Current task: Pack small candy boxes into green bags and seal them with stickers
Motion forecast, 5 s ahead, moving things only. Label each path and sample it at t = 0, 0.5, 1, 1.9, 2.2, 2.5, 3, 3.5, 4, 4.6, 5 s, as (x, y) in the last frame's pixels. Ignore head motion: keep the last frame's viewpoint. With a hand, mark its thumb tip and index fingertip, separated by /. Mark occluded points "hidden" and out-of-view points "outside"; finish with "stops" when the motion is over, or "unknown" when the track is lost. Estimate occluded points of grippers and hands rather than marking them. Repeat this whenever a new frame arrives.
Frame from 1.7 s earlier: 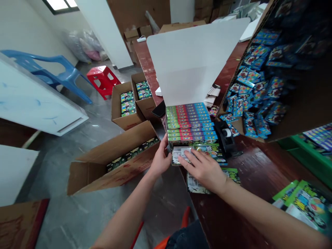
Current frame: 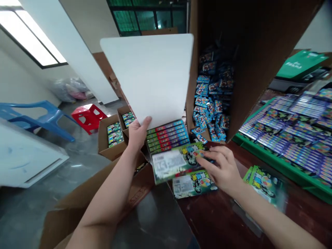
filled green candy display box: (167, 138) (168, 158) (171, 161) (170, 157) (173, 156) (174, 158) (173, 163) (170, 161) (175, 160) (166, 151) (168, 149)
filled green candy bag: (179, 162) (165, 141) (159, 140) (158, 136) (161, 136) (163, 138) hidden hidden hidden hidden hidden
left hand: (149, 120)/(149, 118) (143, 128)/(146, 126) (146, 131)/(148, 131) (147, 147)/(154, 139) (148, 151)/(156, 142) (152, 151)/(158, 142) (157, 149)/(158, 142) unknown
right hand: (204, 163)/(194, 161) (184, 138)/(173, 133) (168, 132)/(164, 134) (168, 129)/(164, 128) (170, 131)/(167, 130) (171, 134)/(167, 133) (164, 148)/(161, 141) (164, 167)/(163, 151) (196, 143)/(191, 129) (188, 160)/(177, 155) (195, 156)/(191, 144)

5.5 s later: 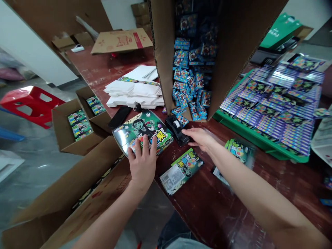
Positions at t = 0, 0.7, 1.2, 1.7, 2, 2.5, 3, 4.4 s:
filled green candy display box: (143, 135) (142, 133) (144, 136) (143, 135) (144, 135) (140, 139) (21, 186) (109, 158)
left hand: (155, 153)/(157, 137) (155, 153)/(156, 137) (160, 161)/(154, 140) (158, 150)/(156, 139) (158, 150)/(156, 139) (140, 149)/(137, 146) outside/(10, 210) (102, 143)/(102, 144)
right hand: (181, 130)/(182, 133) (188, 139)/(189, 141) (180, 151)/(179, 145) (164, 152)/(168, 148) (163, 151)/(168, 147) (165, 151)/(169, 148) (130, 161)/(131, 152) (125, 171)/(119, 147)

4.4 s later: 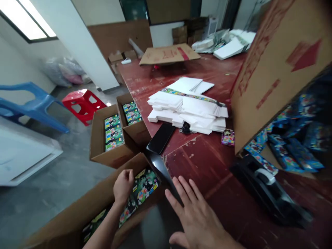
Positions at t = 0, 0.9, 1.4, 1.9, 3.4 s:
white and green folding box blank: (187, 100) (177, 33) hidden hidden hidden
left hand: (137, 165)/(137, 166) (175, 16)/(176, 39) unknown
right hand: (171, 240)/(166, 191) outside/(173, 194) unknown

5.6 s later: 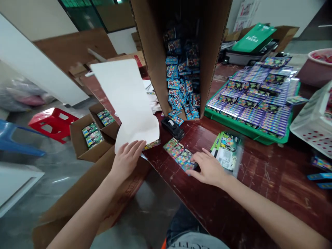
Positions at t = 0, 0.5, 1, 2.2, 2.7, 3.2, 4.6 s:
filled green candy bag: (181, 155) (190, 167) (157, 142) (147, 120) stops
green printed bag with clear flap: (228, 152) (228, 152) (228, 152) (228, 151) (245, 174) (263, 197) (267, 177)
left hand: (135, 154)/(146, 142) (179, 168)/(182, 152) (149, 141)/(151, 135) (231, 153)/(219, 135) (253, 169)/(261, 165) (274, 193)/(275, 181) outside
right hand: (186, 171)/(188, 163) (188, 161)/(182, 161) (171, 166)/(161, 164) (229, 133)/(229, 132) (266, 169)/(271, 157) (293, 196)/(295, 198) outside

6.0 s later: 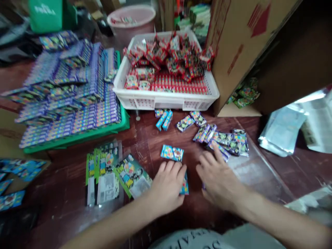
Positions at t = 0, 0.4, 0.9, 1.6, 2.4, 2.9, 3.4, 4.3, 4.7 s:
green printed bag with clear flap: (134, 177) (134, 177) (134, 177) (134, 177) (148, 208) (153, 210) (158, 206) (162, 205) (165, 201)
small blue candy box: (184, 183) (183, 180) (183, 180) (183, 180) (175, 189) (173, 207) hidden hidden hidden
small purple candy box: (205, 181) (196, 176) (196, 176) (191, 179) (186, 182) (187, 198) (184, 196) hidden hidden
small red candy box: hidden hidden hidden (223, 190) hidden hidden (193, 195) (187, 180) (186, 194)
small green candy box: hidden hidden hidden (236, 193) (219, 188) hidden hidden hidden hidden
left hand: (184, 195)/(188, 170) (183, 123)/(186, 112) (174, 65)/(172, 68) (226, 181)/(228, 169) (149, 225)/(150, 190) (156, 226)/(156, 191) (162, 225)/(161, 189) (165, 219)/(163, 186) (167, 217)/(166, 186)
right hand: (201, 188)/(195, 173) (206, 151)/(206, 127) (225, 102)/(233, 96) (246, 202)/(250, 188) (181, 202)/(174, 176) (188, 224)/(175, 185) (191, 213)/(176, 187) (192, 200)/(183, 172) (206, 212)/(194, 177)

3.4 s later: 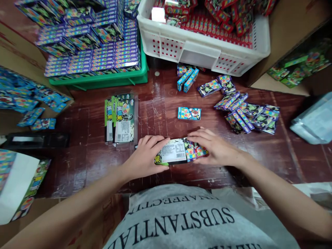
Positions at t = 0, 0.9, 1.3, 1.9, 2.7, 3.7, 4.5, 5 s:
green printed bag with clear flap: (166, 151) (169, 151) (172, 149) (176, 150) (169, 159) (154, 159) (149, 164) (145, 164)
small red candy box: (201, 149) (198, 136) (194, 147) hidden hidden hidden hidden hidden
small green candy box: hidden hidden hidden (203, 136) (173, 126) hidden hidden hidden
left hand: (166, 166)/(170, 139) (170, 163)/(173, 137) (171, 162)/(175, 138) (182, 161)/(177, 137) (167, 142)/(168, 135) (154, 154)/(146, 131) (142, 138)/(144, 137) (141, 143)/(143, 141)
right hand: (195, 162)/(186, 140) (198, 154)/(196, 128) (209, 165)/(208, 133) (201, 146)/(203, 127) (177, 136)/(174, 127) (166, 139)/(172, 130) (154, 138)/(156, 138) (152, 138)/(152, 140)

